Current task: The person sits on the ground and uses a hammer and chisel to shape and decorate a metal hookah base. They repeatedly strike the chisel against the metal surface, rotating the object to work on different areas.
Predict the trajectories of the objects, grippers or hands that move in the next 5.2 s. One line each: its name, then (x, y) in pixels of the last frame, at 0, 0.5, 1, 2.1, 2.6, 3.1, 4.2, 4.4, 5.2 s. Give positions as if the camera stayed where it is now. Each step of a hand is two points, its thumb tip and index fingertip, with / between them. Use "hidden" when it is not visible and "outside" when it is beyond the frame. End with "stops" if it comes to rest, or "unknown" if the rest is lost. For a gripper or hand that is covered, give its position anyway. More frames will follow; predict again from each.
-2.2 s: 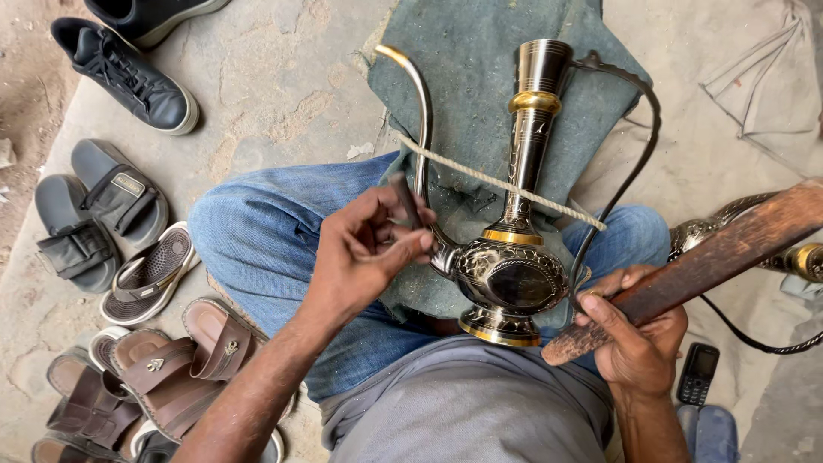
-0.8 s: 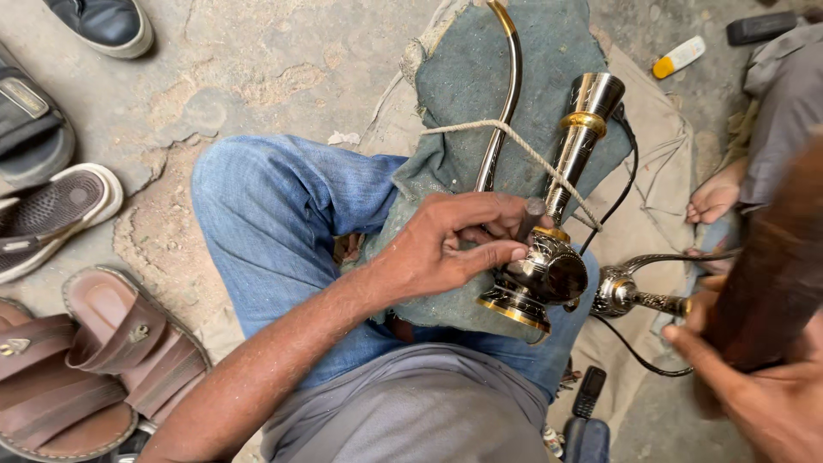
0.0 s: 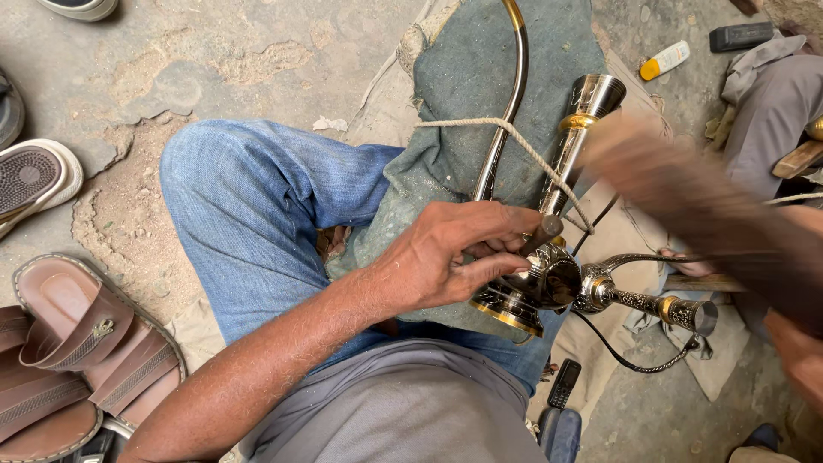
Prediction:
short dark metal chisel: (539, 238) (537, 253) (527, 266) (515, 230) (513, 238) (529, 231) (522, 260) (521, 265) (591, 267)
dark wooden mallet stick: (733, 231) (738, 278) (695, 290) (674, 203) (703, 160) outside (649, 315) (695, 310) (652, 276)
left hand: (525, 270)/(543, 222) (519, 280)/(543, 235) (514, 280)/(534, 246) (515, 269)/(517, 214) (513, 272)/(513, 221) (519, 264)/(539, 220) (513, 283)/(530, 252) (510, 282)/(529, 255) (576, 286)/(602, 242)
right hand: (727, 322)/(738, 298) (729, 321)/(740, 299) (734, 330)/(747, 310) (701, 295)/(721, 268) (696, 302)/(720, 274) (687, 306)/(714, 280) (701, 356)/(721, 320) (695, 359)/(721, 326) (692, 303)/(699, 271)

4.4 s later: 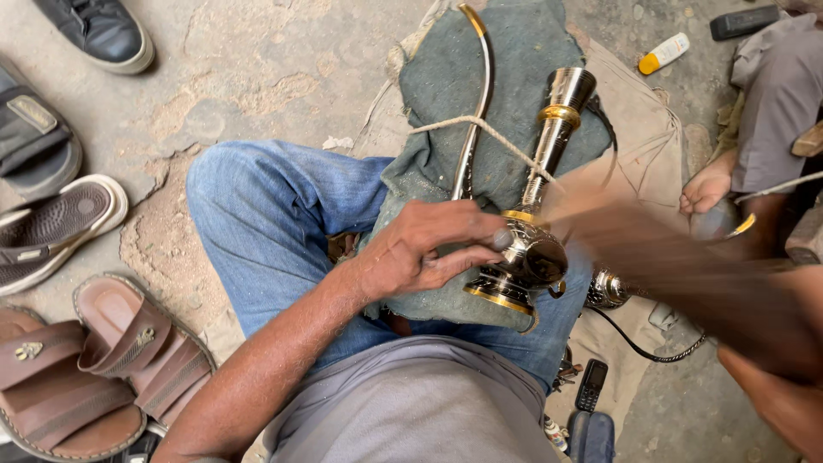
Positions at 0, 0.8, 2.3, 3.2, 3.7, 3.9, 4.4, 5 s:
short dark metal chisel: (500, 242) (563, 236) (558, 218) (533, 237) (546, 252) (550, 240) (575, 255) (563, 257)
dark wooden mallet stick: (694, 283) (659, 260) (767, 139) (662, 226) (694, 258) (693, 268) (690, 296) (734, 290)
left hand: (492, 259)/(505, 230) (551, 256)/(570, 211) (546, 252)/(559, 204) (527, 266)/(536, 219) (532, 274)/(548, 236) (540, 268)/(560, 228) (550, 274)/(582, 236) (543, 274)/(566, 240)
right hand: (699, 333)/(721, 297) (702, 283)/(707, 251) (699, 241)/(698, 216) (690, 234)/(695, 207) (681, 225)/(691, 199) (680, 258)/(691, 231) (659, 342)/(676, 314) (674, 353)/(687, 323)

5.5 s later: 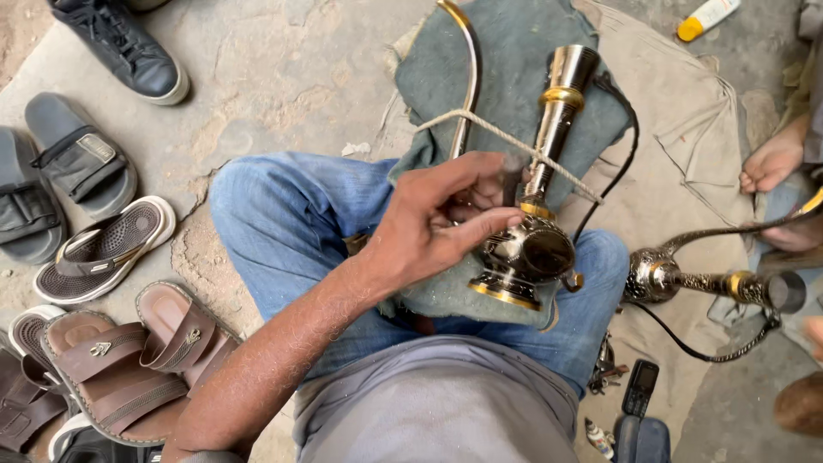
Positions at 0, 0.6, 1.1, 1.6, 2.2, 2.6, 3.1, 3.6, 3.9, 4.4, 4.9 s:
short dark metal chisel: (511, 188) (525, 210) (512, 211) (528, 213) (530, 224) (528, 245) (523, 188) (529, 188) (529, 202) (529, 199) (527, 206)
dark wooden mallet stick: (801, 405) (706, 199) (706, 175) (795, 238) (716, 244) (709, 278) outside (734, 102) (661, 193) (701, 130) (653, 205)
left hand: (515, 227)/(518, 174) (517, 240)/(528, 189) (511, 244)/(513, 193) (517, 248)/(537, 202) (517, 255)/(531, 204) (510, 261)/(526, 226) (522, 229)/(523, 178) (529, 227)/(531, 167) (527, 236)/(527, 179) stops
right hand: (721, 202)/(729, 176) (744, 224)/(747, 207) (745, 224)/(747, 209) (718, 212)/(717, 200) (677, 196)/(657, 199) (680, 196)/(656, 209) (718, 187)/(704, 177) (751, 226)/(731, 210) (724, 225)/(715, 215) (709, 221)/(705, 208) (708, 223)/(707, 207)

